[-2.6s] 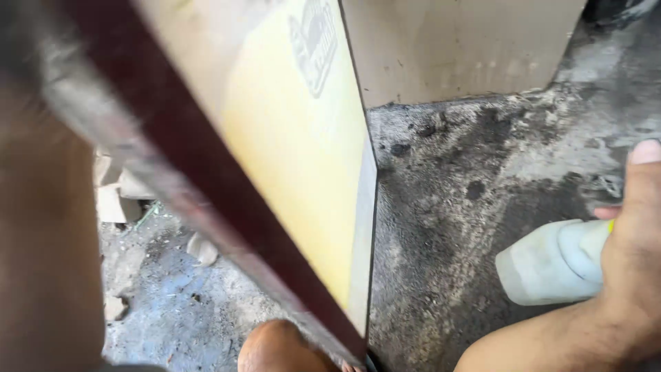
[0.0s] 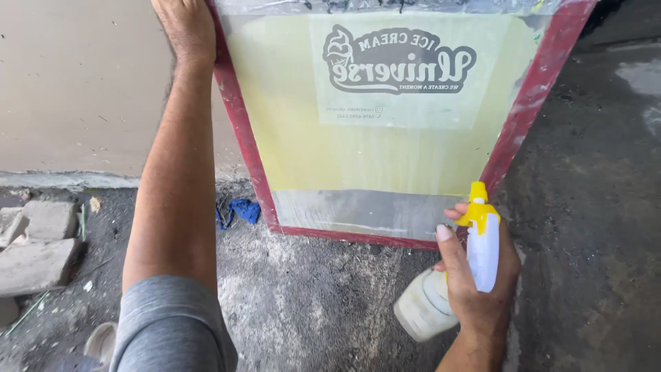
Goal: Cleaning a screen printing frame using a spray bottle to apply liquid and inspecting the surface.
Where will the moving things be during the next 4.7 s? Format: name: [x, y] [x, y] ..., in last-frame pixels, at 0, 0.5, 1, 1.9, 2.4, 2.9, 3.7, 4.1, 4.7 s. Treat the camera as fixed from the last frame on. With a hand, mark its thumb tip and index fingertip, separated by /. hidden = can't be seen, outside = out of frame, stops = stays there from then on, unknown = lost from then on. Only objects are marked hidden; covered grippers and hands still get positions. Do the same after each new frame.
red screen printing frame: [377, 103] [380, 114] [384, 127] [363, 132] stops
spray bottle with yellow nozzle: [454, 274] [477, 296] [536, 312] [482, 308] [442, 287] [425, 268] [392, 243] [403, 239] [417, 218]
right hand: [446, 230]/[463, 206] [463, 260]/[470, 229] [528, 273]/[532, 241] [464, 290]/[461, 256] [429, 261]/[428, 231] [402, 241]/[409, 213] [361, 219]/[372, 188] [373, 207]/[386, 177] [403, 175]/[417, 137]

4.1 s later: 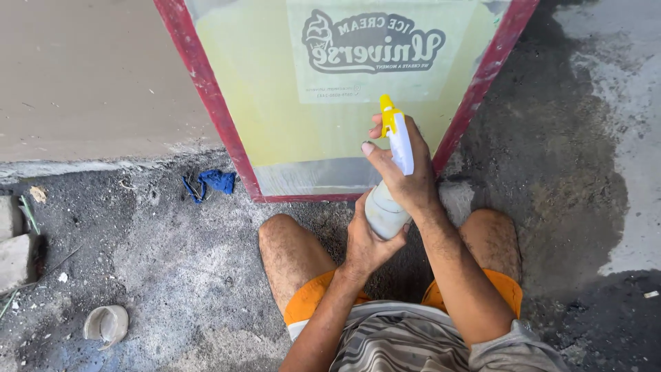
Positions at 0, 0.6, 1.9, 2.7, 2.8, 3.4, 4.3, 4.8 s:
spray bottle with yellow nozzle: [393, 178] [406, 157] [400, 136] [398, 133] stops
left hand: [405, 227]/[372, 188] [403, 66]/[423, 75] [403, 190]/[369, 147] stops
right hand: [367, 149]/[377, 120] [393, 116]/[403, 79] [389, 93]/[391, 85] [385, 88]/[389, 87] stops

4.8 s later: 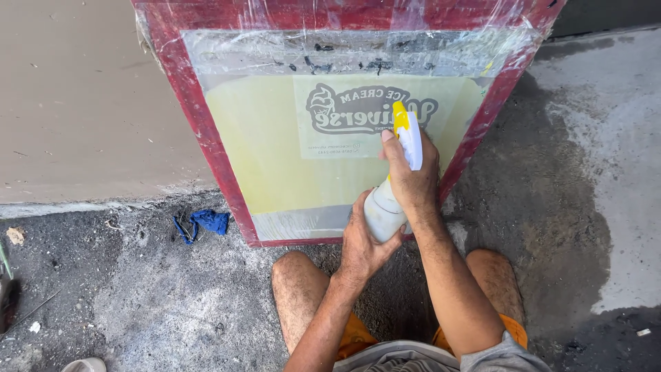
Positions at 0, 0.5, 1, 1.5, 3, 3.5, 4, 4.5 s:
spray bottle with yellow nozzle: [395, 177] [394, 176] [396, 176] [395, 177] [393, 179] [387, 196] [418, 194] [416, 192]
left hand: [402, 230]/[367, 190] [403, 230]/[368, 189] [403, 230]/[368, 189] [404, 228]/[370, 188] [404, 229]/[369, 188] [408, 238]/[367, 205] [430, 240]/[395, 199] [431, 238]/[394, 198]
right hand: [386, 136]/[389, 136] [385, 135]/[387, 137] [386, 134]/[388, 139] [386, 134]/[387, 136] [387, 134]/[390, 140] [372, 161]/[383, 142] [415, 150]/[422, 151] [412, 146]/[418, 154]

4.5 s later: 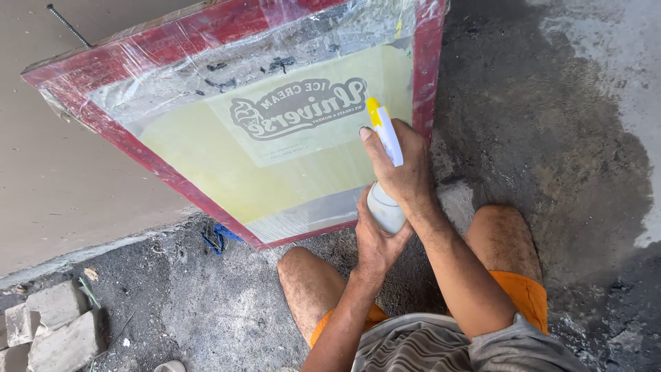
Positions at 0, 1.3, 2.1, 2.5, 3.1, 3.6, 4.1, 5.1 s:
spray bottle with yellow nozzle: [386, 176] [385, 171] [385, 173] [384, 171] [394, 171] [396, 167] [395, 168] [401, 166]

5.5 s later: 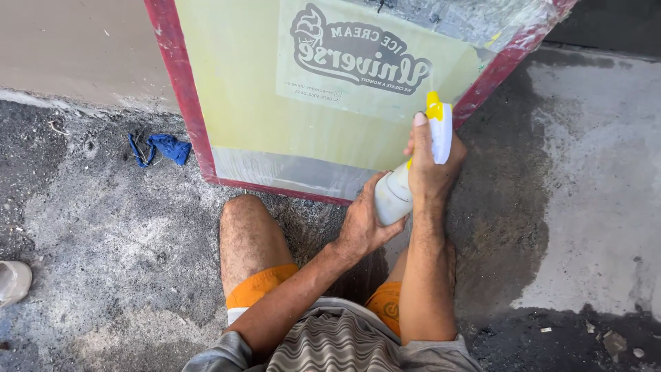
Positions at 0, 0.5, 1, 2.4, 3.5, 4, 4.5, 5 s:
red screen printing frame: [328, 77] [328, 77] [328, 77] [328, 77] [328, 77] [328, 77] [328, 77] [317, 66]
spray bottle with yellow nozzle: [415, 167] [415, 169] [424, 181] [394, 246] [380, 163] [387, 144] [468, 158] [451, 145]
left hand: [404, 219]/[380, 171] [404, 219]/[383, 171] [411, 237]/[386, 175] [387, 277]/[361, 219] [388, 213]/[355, 171] [390, 198]/[356, 156] [213, 111]/[185, 90] [125, 72]/[158, 65]
right hand: [417, 117]/[415, 123] [419, 118]/[415, 125] [427, 144]/[435, 127] [390, 227]/[398, 207] [361, 115]/[378, 96] [380, 91]/[387, 92] [505, 105]/[505, 100] [466, 89]/[476, 73]

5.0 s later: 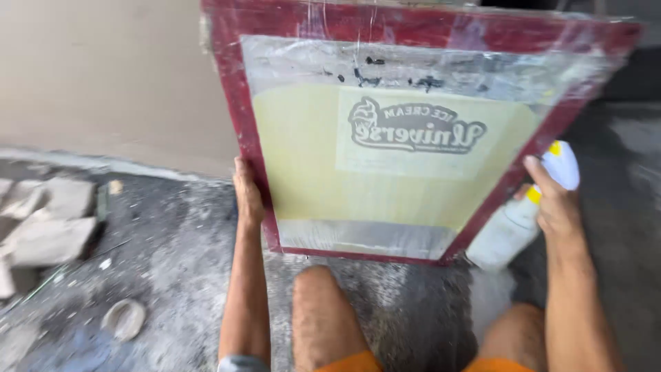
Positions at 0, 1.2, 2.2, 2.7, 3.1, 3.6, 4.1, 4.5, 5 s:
red screen printing frame: [382, 147] outside [326, 161] [370, 166] [365, 165] [353, 178] stops
spray bottle with yellow nozzle: [522, 212] [246, 81] [495, 199] [529, 215] [537, 234] [426, 250] [415, 218] [417, 214] [420, 210]
right hand: [530, 158]/[539, 143] outside [495, 139]/[494, 119] [525, 158]/[524, 152] [545, 185]/[560, 172] [424, 200]/[425, 182] [400, 171]/[404, 167] [407, 170]/[409, 162] [409, 164]/[409, 167]

